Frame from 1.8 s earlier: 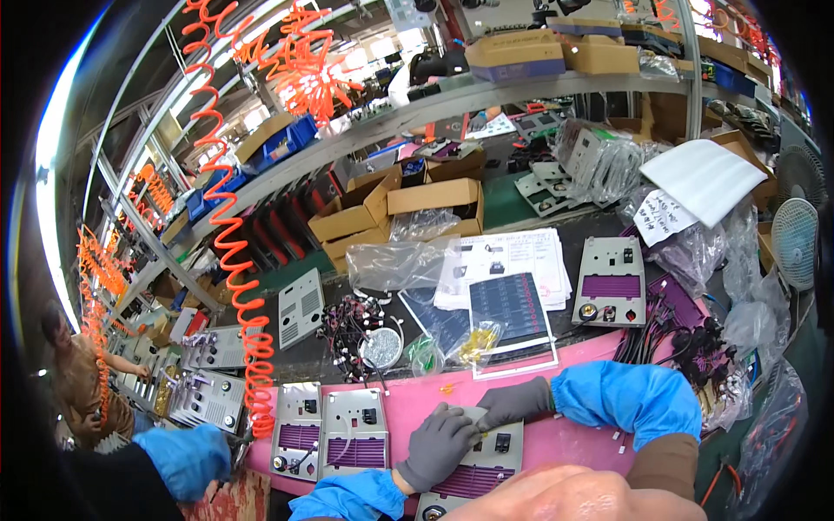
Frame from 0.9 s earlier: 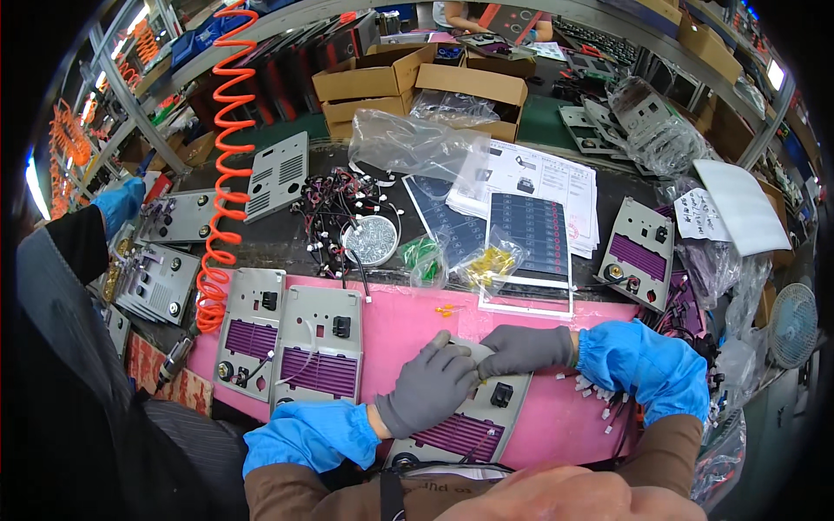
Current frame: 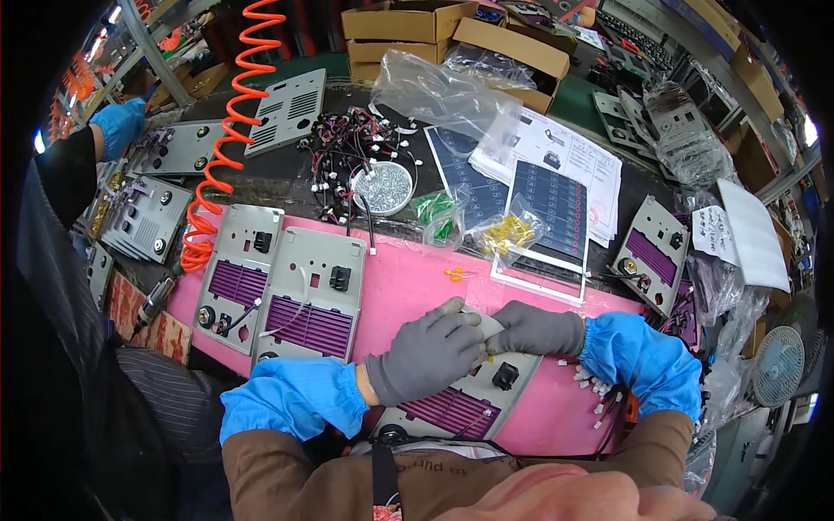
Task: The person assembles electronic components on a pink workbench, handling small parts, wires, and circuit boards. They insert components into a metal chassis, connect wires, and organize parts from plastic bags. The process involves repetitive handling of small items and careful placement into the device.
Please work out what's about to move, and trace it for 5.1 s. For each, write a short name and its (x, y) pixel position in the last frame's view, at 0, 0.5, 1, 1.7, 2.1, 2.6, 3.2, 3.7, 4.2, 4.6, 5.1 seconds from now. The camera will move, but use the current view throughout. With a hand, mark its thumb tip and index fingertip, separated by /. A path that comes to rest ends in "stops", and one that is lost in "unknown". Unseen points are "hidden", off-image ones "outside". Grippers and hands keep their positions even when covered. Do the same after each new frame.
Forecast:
left hand: (472, 361)/(478, 347) (473, 357)/(478, 346) (471, 349)/(475, 341) (470, 342)/(468, 337) (468, 336)/(471, 328) (471, 339)/(477, 330) stops
right hand: (486, 351)/(477, 355) (486, 343)/(483, 342) (523, 308)/(522, 316) (506, 286)/(502, 296) (512, 278)/(504, 290) stops

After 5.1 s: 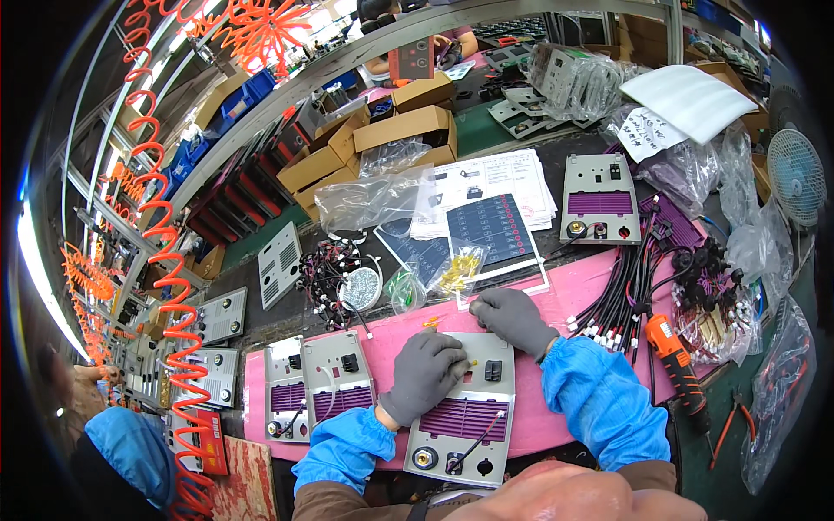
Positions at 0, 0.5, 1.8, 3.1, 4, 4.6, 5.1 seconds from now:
right hand: (475, 305)/(480, 316) (475, 304)/(480, 315) (475, 305)/(480, 316) (474, 306)/(479, 315) (492, 289)/(489, 292) (499, 365)/(503, 319) (645, 337)/(650, 305)

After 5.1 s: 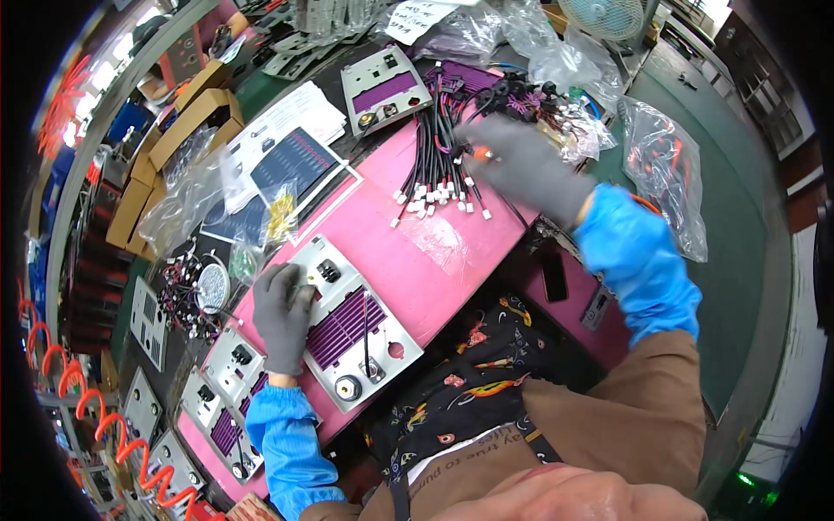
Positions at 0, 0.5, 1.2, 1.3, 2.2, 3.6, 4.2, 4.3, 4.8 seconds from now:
bundle of purple wires with black switches: (524, 100) (514, 92) (478, 73) stops
clear bag of red wires with yellow label: (573, 130) (573, 130) (573, 130) (573, 130) (573, 130) (538, 131) (555, 89) (500, 80) (386, 175)
left hand: (305, 291)/(294, 272) (304, 290)/(292, 272) (306, 293)/(292, 278) (307, 291)/(293, 275) (311, 278)/(289, 243) (316, 289)/(298, 258) (399, 172)/(355, 113) (414, 122)/(363, 85) (363, 161)/(342, 149)
right hand: (469, 167)/(457, 139) (545, 93)/(538, 66) (560, 97)/(567, 84) (571, 114)/(582, 103) (576, 102)/(588, 79) (584, 126)/(596, 142) (517, 39)/(536, 52) (485, 50)/(507, 56) (598, 119)/(595, 109)

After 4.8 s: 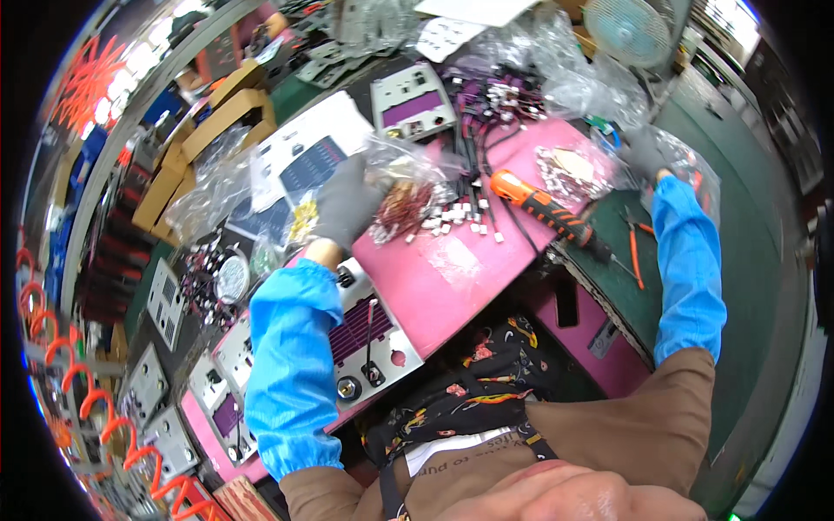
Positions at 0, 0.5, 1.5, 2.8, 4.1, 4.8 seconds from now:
clear bag of red wires with yellow label: (407, 193) (384, 192) (385, 179) stops
clear bag of red wires with yellow label: (573, 172) (573, 172) (404, 247) (401, 257) (418, 262) (419, 257)
left hand: (387, 177)/(368, 162) (408, 226)/(401, 192) (348, 202)/(369, 197) (343, 231)/(359, 228) (367, 233)/(374, 238) (366, 237)/(375, 242)
right hand: (620, 149)/(619, 138) (616, 104)/(610, 107) (385, 195)/(378, 192) (374, 230)/(363, 219) (385, 244)/(388, 249) (391, 221)/(391, 232)

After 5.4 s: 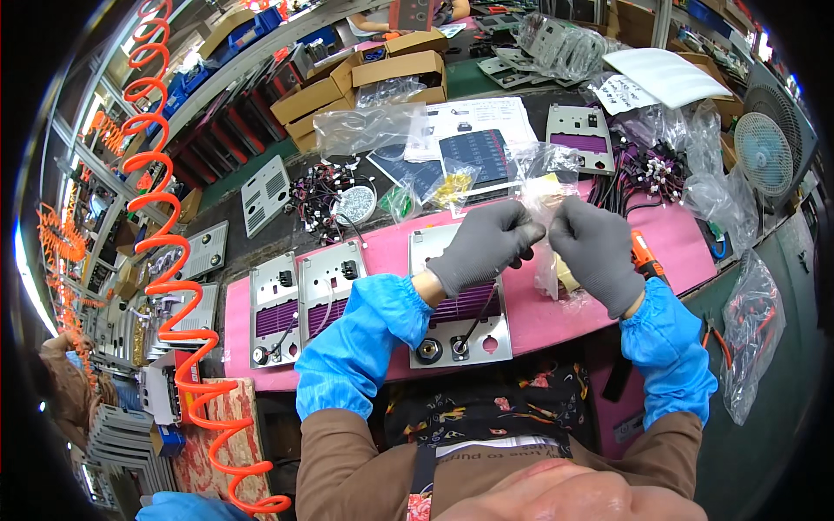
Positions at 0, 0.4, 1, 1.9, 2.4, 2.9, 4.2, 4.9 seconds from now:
clear bag of red wires with yellow label: (558, 264) (562, 257) (557, 272) (525, 269) (535, 274) (533, 264) (527, 249) (533, 251)
left hand: (541, 229)/(530, 239) (507, 214)/(501, 210) (524, 243)/(544, 240) (550, 285)/(565, 261) (557, 301)/(572, 243) (546, 255)/(553, 244) (501, 239)/(516, 221) (529, 247)/(531, 235)
right hand: (556, 225)/(566, 225) (587, 221)/(597, 223) (553, 234)/(555, 242) (555, 244)/(567, 223) (571, 259)/(580, 232) (576, 260)/(580, 235) stops

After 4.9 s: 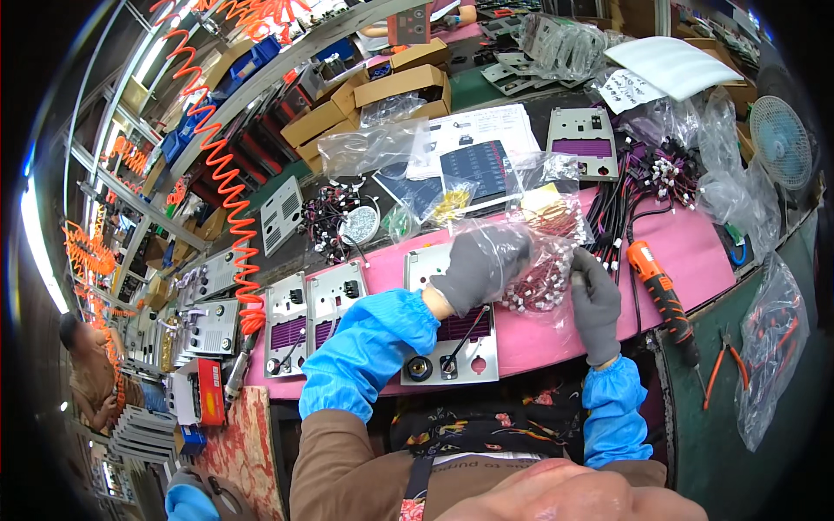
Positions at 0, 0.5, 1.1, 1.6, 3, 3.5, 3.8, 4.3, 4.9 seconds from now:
clear bag of red wires with yellow label: (526, 268) (528, 280) (505, 266) (514, 263) (513, 260) (511, 257) (510, 255) (507, 258) (674, 188)
left hand: (521, 265)/(523, 252) (523, 295)/(536, 267) (473, 267)/(487, 231) (506, 274)/(511, 258) (496, 263)/(506, 243) (495, 255)/(498, 242) (503, 267)/(491, 263) (497, 247)/(502, 236) (479, 184)/(494, 170)
right hand: (578, 277)/(579, 253) (578, 275)/(578, 253) (527, 285)/(543, 215) (537, 282)/(543, 231) (534, 259)/(540, 248) (537, 257)/(541, 249) (533, 257)/(540, 251) (532, 264)/(536, 255) (709, 192)/(711, 178)

